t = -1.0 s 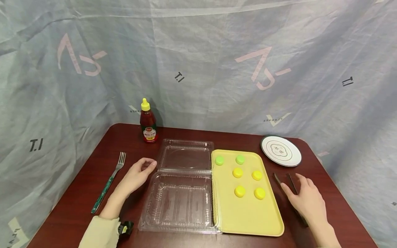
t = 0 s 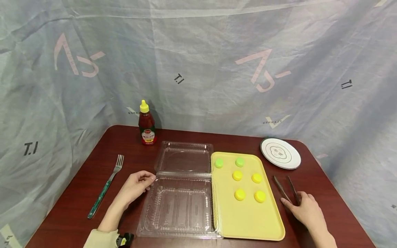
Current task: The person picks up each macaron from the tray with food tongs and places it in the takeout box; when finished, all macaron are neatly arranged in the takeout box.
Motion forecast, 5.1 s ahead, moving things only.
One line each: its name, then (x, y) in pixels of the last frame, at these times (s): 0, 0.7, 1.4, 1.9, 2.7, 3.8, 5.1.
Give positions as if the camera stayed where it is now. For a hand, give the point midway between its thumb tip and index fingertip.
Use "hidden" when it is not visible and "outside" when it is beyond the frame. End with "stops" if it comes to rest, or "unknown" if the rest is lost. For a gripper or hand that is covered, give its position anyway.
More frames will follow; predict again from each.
metal food tongs: (289, 195) (292, 195) (294, 182) (279, 169) (258, 169) (255, 168) (223, 165)
green macaron: (240, 162) (240, 162) (240, 162) (240, 162) (240, 162) (240, 161) (207, 160)
right hand: (293, 196) (295, 196) (295, 184) (281, 177) (261, 174) (258, 173) (232, 174)

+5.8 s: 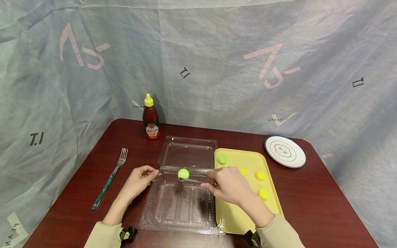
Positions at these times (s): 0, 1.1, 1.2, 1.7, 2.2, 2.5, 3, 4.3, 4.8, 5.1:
metal food tongs: (202, 177) (184, 192) (184, 192) (184, 193) (185, 192) (188, 190) (200, 181) (238, 161) (237, 164) (237, 164)
green macaron: (184, 174) (169, 190) stops
right hand: (208, 184) (194, 199) (194, 199) (194, 199) (194, 197) (195, 194) (207, 187) (243, 165) (241, 167) (240, 168)

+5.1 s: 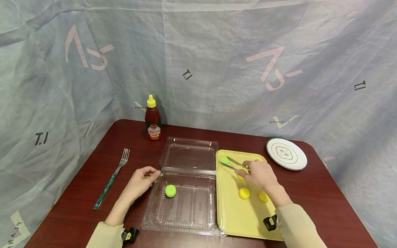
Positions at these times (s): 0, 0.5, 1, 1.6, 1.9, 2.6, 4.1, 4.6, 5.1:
metal food tongs: (238, 166) (238, 166) (239, 166) (246, 163) (248, 160) (226, 171) (188, 208) (186, 211) (186, 211)
green macaron: (225, 161) (224, 160) (225, 161) (231, 155) (232, 153) (208, 164) (170, 206) (168, 209) (168, 210)
right hand: (241, 170) (241, 171) (243, 173) (250, 170) (253, 169) (230, 175) (197, 213) (196, 217) (195, 218)

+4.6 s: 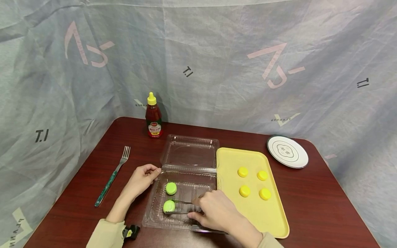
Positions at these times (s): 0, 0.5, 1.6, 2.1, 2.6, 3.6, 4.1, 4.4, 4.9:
metal food tongs: (186, 209) (186, 209) (188, 206) (199, 197) (218, 182) (256, 171) (258, 173) stops
right hand: (197, 215) (196, 216) (197, 211) (205, 200) (223, 188) (258, 174) (262, 176) (263, 178) (263, 179)

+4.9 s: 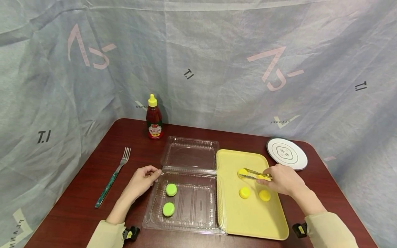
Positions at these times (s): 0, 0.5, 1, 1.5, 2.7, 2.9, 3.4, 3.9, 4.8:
metal food tongs: (259, 176) (259, 176) (258, 172) (249, 171) (212, 187) (210, 188) (204, 191) stops
yellow macaron: (243, 173) (243, 172) (241, 168) (231, 167) (195, 186) (192, 188) (188, 190) stops
right hand: (263, 181) (263, 180) (262, 177) (252, 175) (220, 193) (218, 194) (214, 197) stops

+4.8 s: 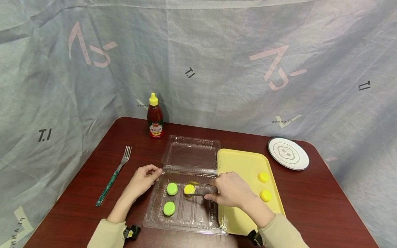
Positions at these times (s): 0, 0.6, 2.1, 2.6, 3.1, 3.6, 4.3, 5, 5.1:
metal food tongs: (206, 190) (210, 186) (259, 185) (262, 192) (263, 196) stops
right hand: (214, 196) (217, 192) (262, 188) (264, 196) (267, 200) (268, 201) stops

